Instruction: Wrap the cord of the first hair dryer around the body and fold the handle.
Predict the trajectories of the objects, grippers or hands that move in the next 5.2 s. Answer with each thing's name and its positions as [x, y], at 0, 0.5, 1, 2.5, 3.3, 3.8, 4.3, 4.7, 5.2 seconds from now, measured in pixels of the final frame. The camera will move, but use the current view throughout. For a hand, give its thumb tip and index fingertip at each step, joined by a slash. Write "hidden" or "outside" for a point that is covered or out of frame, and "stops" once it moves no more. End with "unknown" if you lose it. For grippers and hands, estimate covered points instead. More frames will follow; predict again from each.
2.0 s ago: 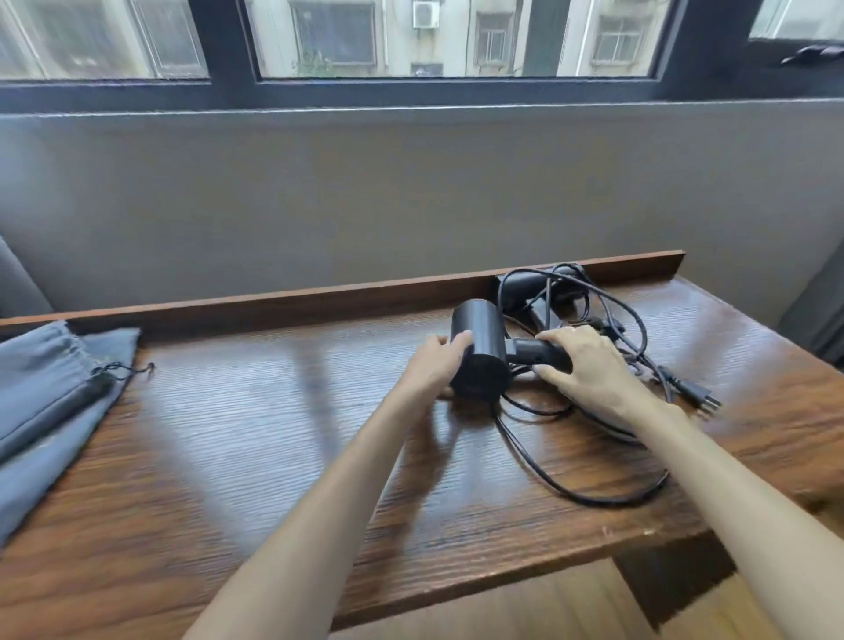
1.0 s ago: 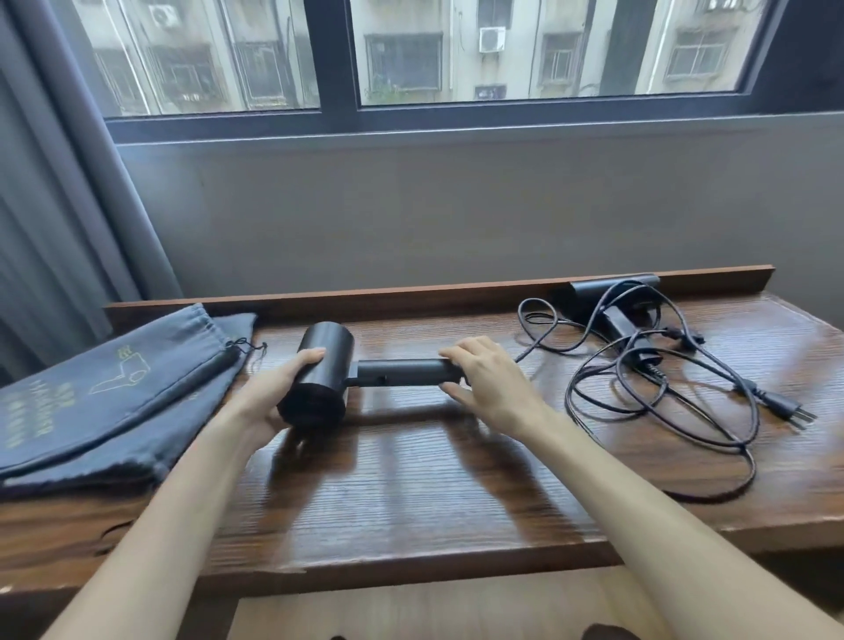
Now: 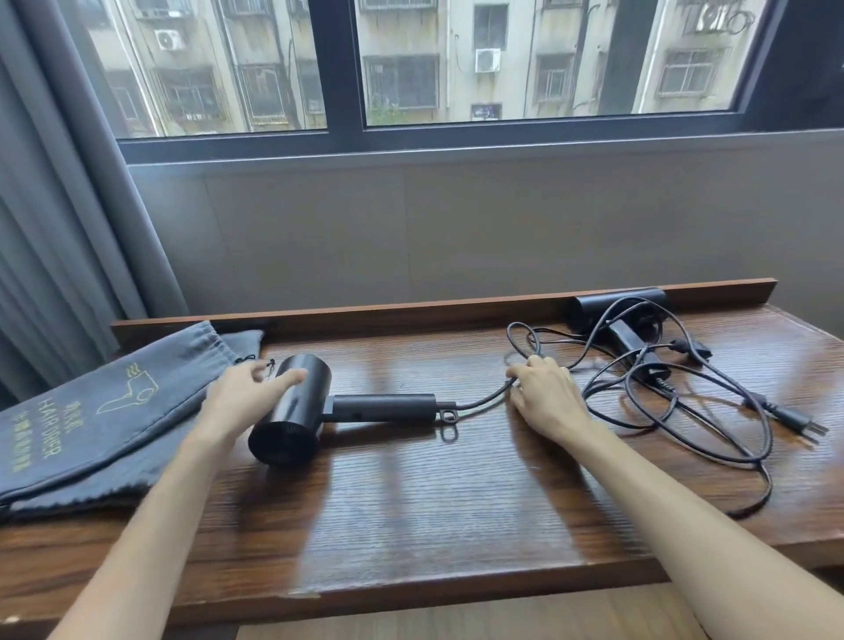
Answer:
black hair dryer with wide barrel: [299, 409] [282, 408] [282, 408] [282, 408] [282, 408] [273, 411] [283, 410] [326, 405] [340, 403]
left hand: [308, 370]/[277, 373] [493, 421]/[471, 369] [468, 412]/[467, 389] [455, 386]/[451, 384] [451, 396]/[431, 357] [270, 383]/[222, 387] [301, 390]/[269, 419] [341, 376]/[324, 415] [372, 416]/[336, 392]
right hand: [518, 383]/[509, 369] [498, 395]/[469, 382] [522, 359]/[513, 355] [466, 393]/[456, 383] [643, 399]/[645, 401] [458, 415]/[452, 411] [439, 402]/[452, 373] [445, 384]/[444, 391] [433, 374]/[431, 376]

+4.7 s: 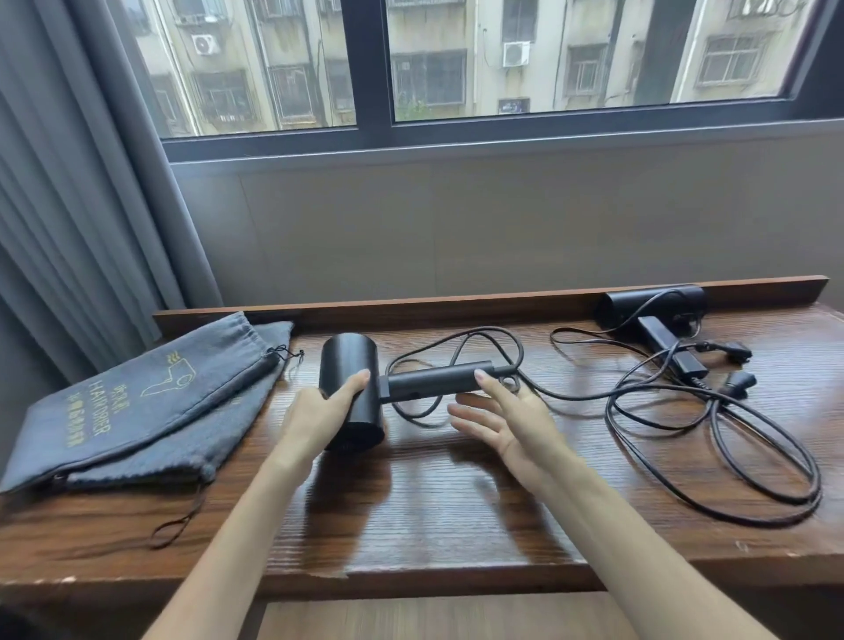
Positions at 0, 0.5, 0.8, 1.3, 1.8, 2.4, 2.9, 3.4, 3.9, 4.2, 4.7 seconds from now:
black hair dryer with wide barrel: [357, 391] [371, 388] [372, 387] [389, 394] [405, 405] [405, 408] [423, 411] [385, 355] [398, 402] [425, 425] [432, 422]
left hand: [369, 366]/[351, 404] [399, 405]/[364, 382] [405, 412]/[370, 376] [422, 420]/[383, 372] [440, 439]/[397, 377] [434, 445]/[399, 382] [434, 456]/[421, 384] [416, 384]/[384, 338] [424, 435]/[395, 370] [444, 463]/[422, 388] [454, 466]/[429, 383]
right hand: [471, 376]/[470, 384] [460, 367]/[457, 368] [489, 348]/[488, 350] [495, 343]/[512, 354] [453, 322]/[472, 323] [474, 317]/[463, 305] [400, 312]/[383, 313] [447, 435]/[447, 451] [487, 389]/[478, 392] [498, 300]/[482, 305] [480, 324]/[466, 328]

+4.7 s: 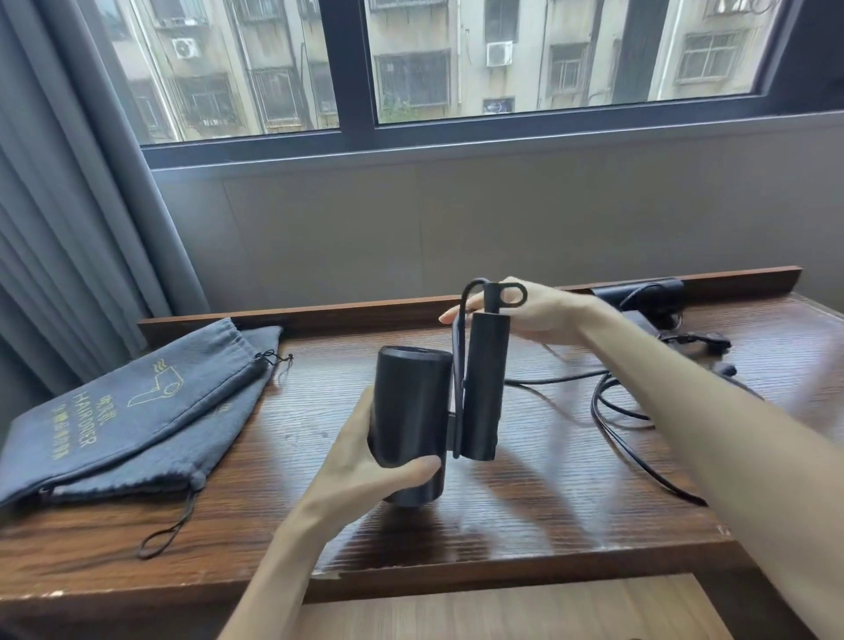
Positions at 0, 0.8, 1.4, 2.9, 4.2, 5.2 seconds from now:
black hair dryer with wide barrel: [415, 421] [367, 359] [425, 404] [392, 380] [418, 405] [391, 389]
left hand: [443, 464]/[416, 383] [404, 384]/[357, 338] [452, 442]/[416, 365] [426, 405]/[378, 352] [456, 448]/[418, 377] [424, 418]/[379, 359]
right hand: [465, 323]/[452, 328] [455, 485]/[479, 494] [473, 313]/[489, 303] [491, 425]/[503, 428] [455, 339]/[455, 346] [469, 393]/[470, 400]

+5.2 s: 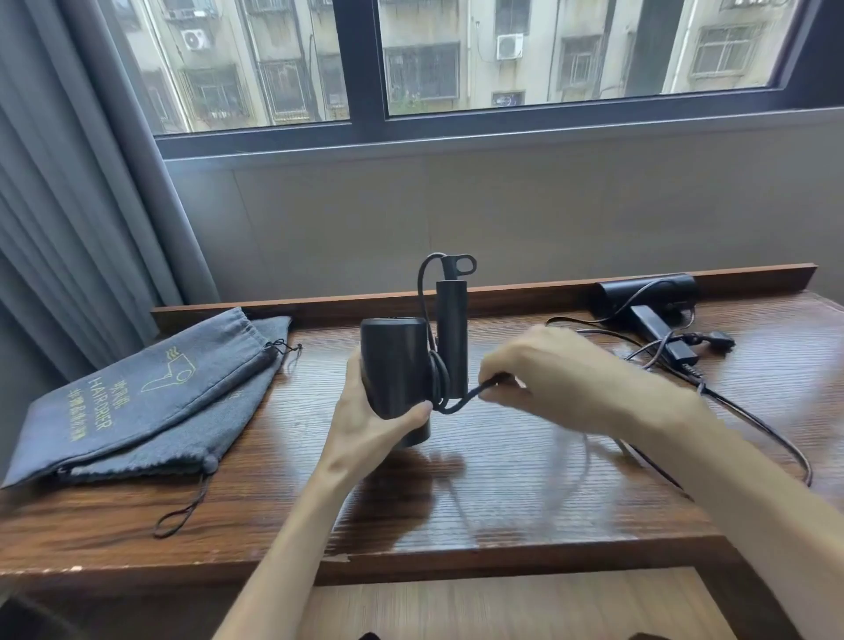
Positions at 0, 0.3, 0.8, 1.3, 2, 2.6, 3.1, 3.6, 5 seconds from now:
black hair dryer with wide barrel: [400, 377] [423, 395] [439, 393] [406, 374] [377, 365] [427, 394] [448, 391] [400, 332] [435, 378]
left hand: [432, 406]/[388, 348] [450, 430]/[415, 362] [460, 438]/[430, 353] [441, 406]/[397, 347] [414, 382]/[363, 349] [459, 428]/[417, 359] [471, 436]/[443, 351] [442, 360]/[392, 304] [470, 409]/[422, 340]
right hand: [478, 382]/[478, 389] [476, 320]/[490, 309] [467, 276]/[480, 279] [467, 355]/[478, 395] [491, 443]/[483, 444] [471, 243]/[473, 250] [473, 291]/[483, 297] [480, 350]/[483, 372] [457, 248]/[466, 265]

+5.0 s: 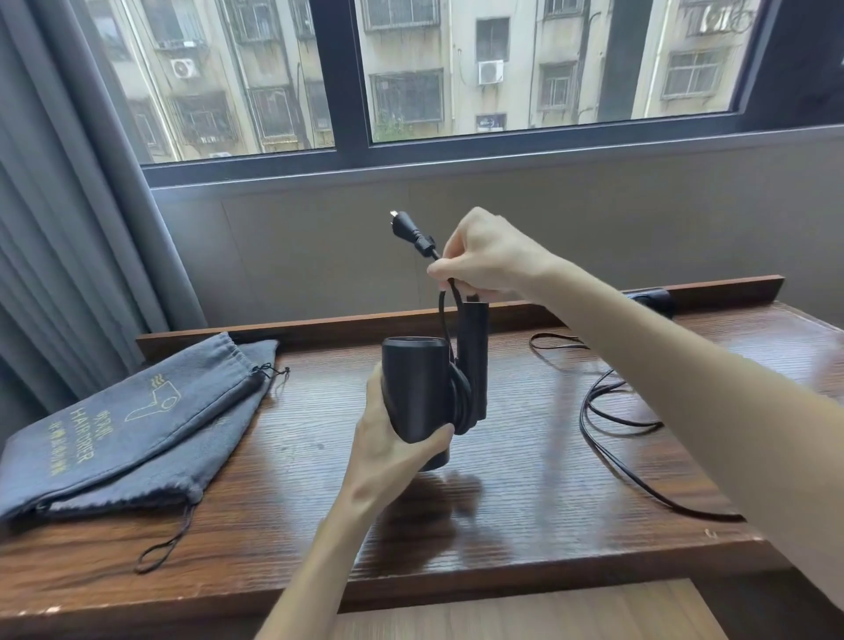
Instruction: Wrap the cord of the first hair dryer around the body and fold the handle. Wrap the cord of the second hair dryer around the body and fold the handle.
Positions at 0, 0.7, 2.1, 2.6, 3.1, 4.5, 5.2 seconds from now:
black hair dryer with wide barrel: [419, 399] [436, 421] [406, 402] [359, 384] [351, 365] [346, 375] [346, 375]
left hand: [455, 429]/[406, 362] [465, 462]/[424, 376] [437, 421]/[407, 388] [372, 369]/[365, 388] [364, 353]/[346, 374] [441, 395]/[441, 369] [518, 405]/[529, 395]
right hand: [437, 272]/[446, 288] [461, 325]/[446, 313] [467, 452]/[461, 408] [382, 399]/[391, 397] [379, 393]/[390, 396] [622, 337]/[652, 321] [618, 343]/[639, 342]

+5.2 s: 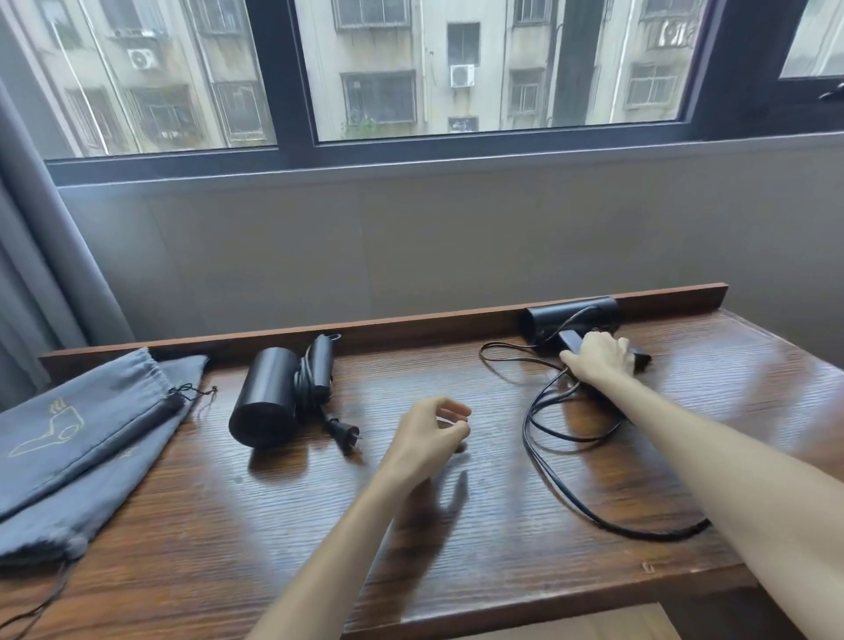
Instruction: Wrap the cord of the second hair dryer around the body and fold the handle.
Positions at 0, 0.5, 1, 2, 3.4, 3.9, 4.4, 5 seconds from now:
black hair dryer with slim barrel: [570, 322] [491, 363] [429, 406] [395, 420] [395, 434] stops
left hand: [457, 427]/[470, 415] [421, 389]/[428, 376] [435, 388]/[399, 378] [422, 416]/[399, 381] [534, 423]/[540, 424] [527, 419]/[527, 422] [526, 425]/[524, 428] [525, 431]/[519, 435]
right hand: [567, 354]/[588, 353] [520, 401]/[535, 394] [472, 438]/[470, 417] [507, 443]/[532, 460] [613, 501]/[617, 484] [616, 492]/[638, 509] [731, 426]/[744, 433] [693, 372]/[711, 389]

